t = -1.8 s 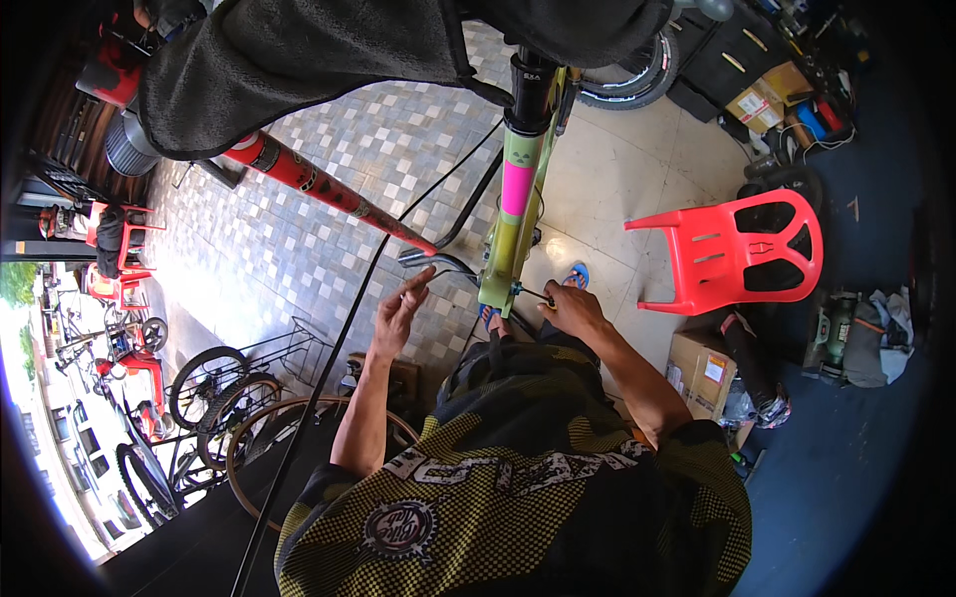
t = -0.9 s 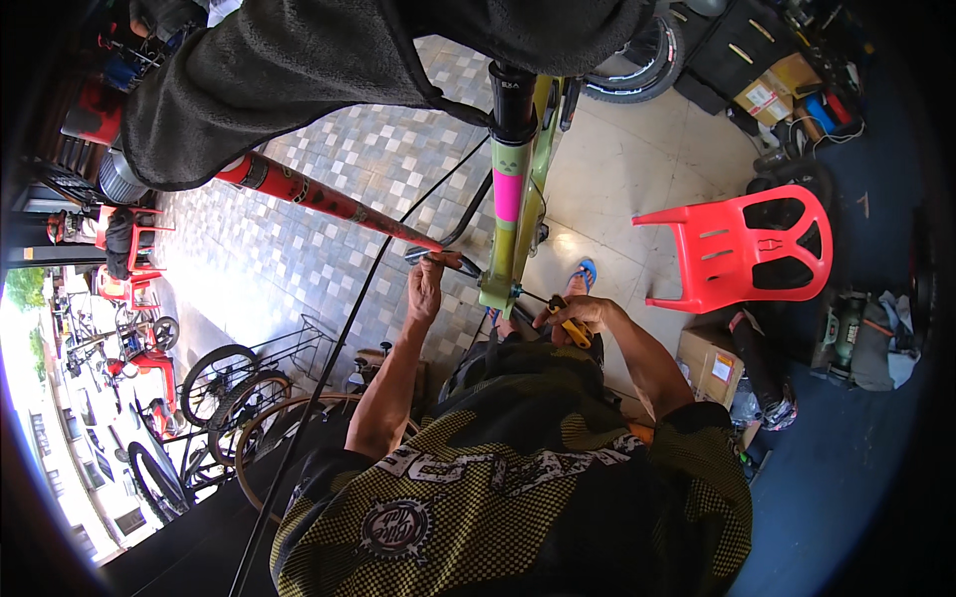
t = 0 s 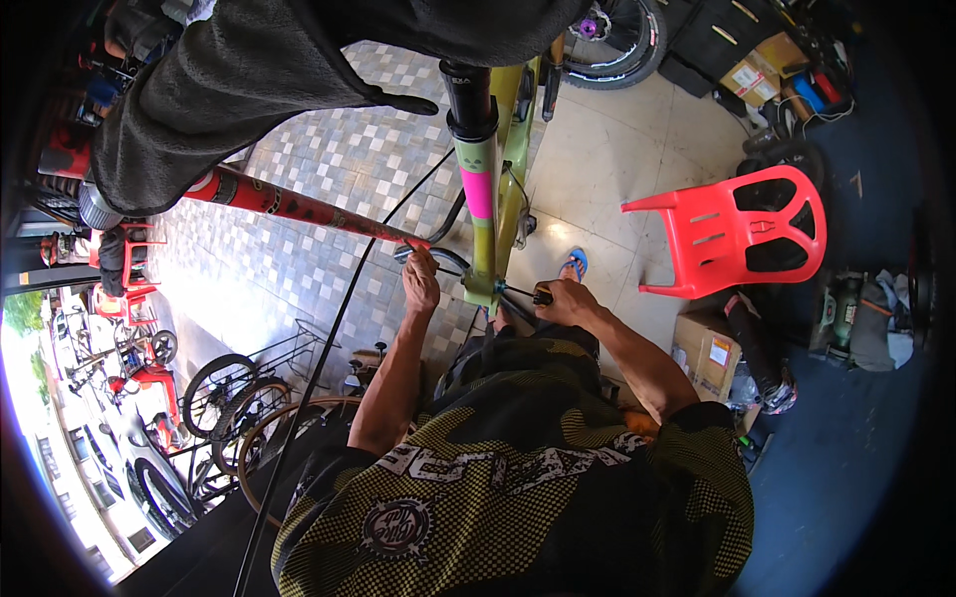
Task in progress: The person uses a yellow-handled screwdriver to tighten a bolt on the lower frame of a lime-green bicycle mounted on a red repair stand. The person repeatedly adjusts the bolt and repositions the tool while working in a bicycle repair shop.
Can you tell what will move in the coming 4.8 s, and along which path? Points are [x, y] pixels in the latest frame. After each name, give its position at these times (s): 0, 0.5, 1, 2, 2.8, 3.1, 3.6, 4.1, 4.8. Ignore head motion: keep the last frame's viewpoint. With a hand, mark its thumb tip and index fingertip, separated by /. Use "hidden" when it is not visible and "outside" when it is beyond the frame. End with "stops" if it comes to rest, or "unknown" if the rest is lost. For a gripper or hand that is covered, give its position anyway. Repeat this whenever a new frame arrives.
left hand: [410, 253]/[430, 264] [450, 212]/[449, 242] [438, 255]/[449, 275] [450, 253]/[442, 269] [463, 272]/[464, 265] stops
right hand: [540, 312]/[539, 297] [543, 300]/[544, 289] [548, 307]/[546, 287] [515, 280]/[515, 285] stops

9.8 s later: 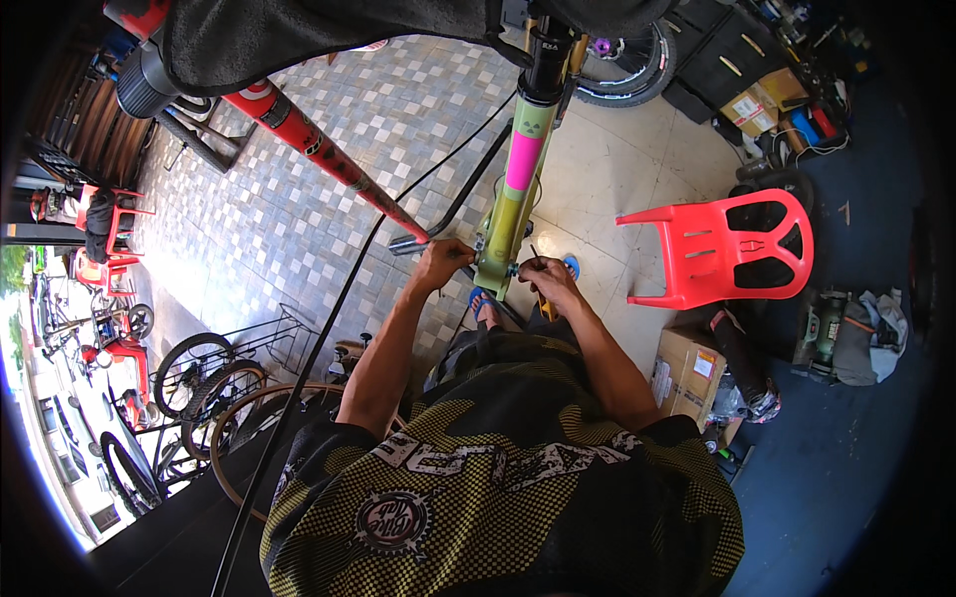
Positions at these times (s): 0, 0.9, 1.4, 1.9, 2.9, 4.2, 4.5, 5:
yellow-handled hex tool: [544, 301] [542, 305] [548, 303] [547, 303] [527, 272] [595, 290] [668, 269] [750, 235]
teal pivot bolt: [512, 270] [513, 271] [513, 270] [514, 269] [519, 265] [574, 250] [642, 230] [731, 205]
left hand: [472, 260]/[470, 255] [471, 260]/[470, 254] [471, 261]/[470, 255] [472, 260]/[470, 255] [474, 257]/[474, 252] [539, 286]/[543, 273] [644, 240]/[650, 213] [732, 215]/[743, 196]
right hand: [521, 270]/[521, 275] [520, 269]/[515, 281] [522, 270]/[523, 274] [520, 275]/[524, 269] [508, 281]/[517, 258] [581, 259]/[577, 243] [648, 237]/[643, 224] [726, 206]/[718, 203]

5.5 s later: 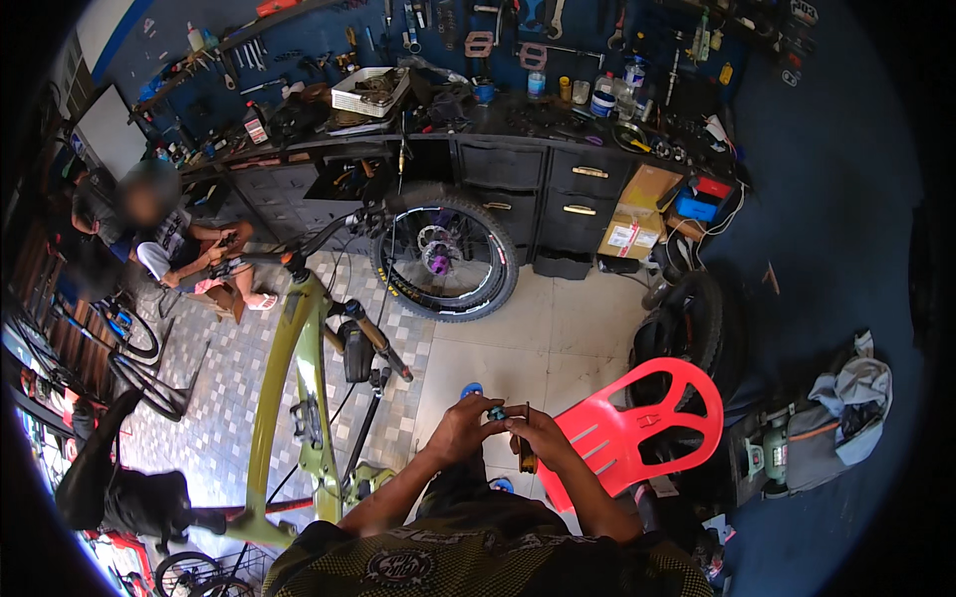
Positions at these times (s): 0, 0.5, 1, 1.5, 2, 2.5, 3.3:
yellow-handled hex tool: [526, 452] [522, 289] [572, 211] [576, 142] [542, 131] [552, 128] [562, 105]
teal pivot bolt: [496, 413] [503, 273] [556, 212] [547, 161] [506, 157] [504, 145] [516, 121]
left hand: [502, 425]/[500, 401] [502, 277]/[503, 268] [554, 212]/[550, 211] [554, 164]/[546, 163] [514, 158]/[505, 155] [508, 144]/[500, 146] [513, 123]/[512, 125]
right hand: [508, 421]/[502, 417] [505, 283]/[508, 277] [555, 218]/[559, 217] [551, 159]/[552, 162] [531, 149]/[538, 151] [544, 142]/[547, 134] [526, 123]/[514, 116]

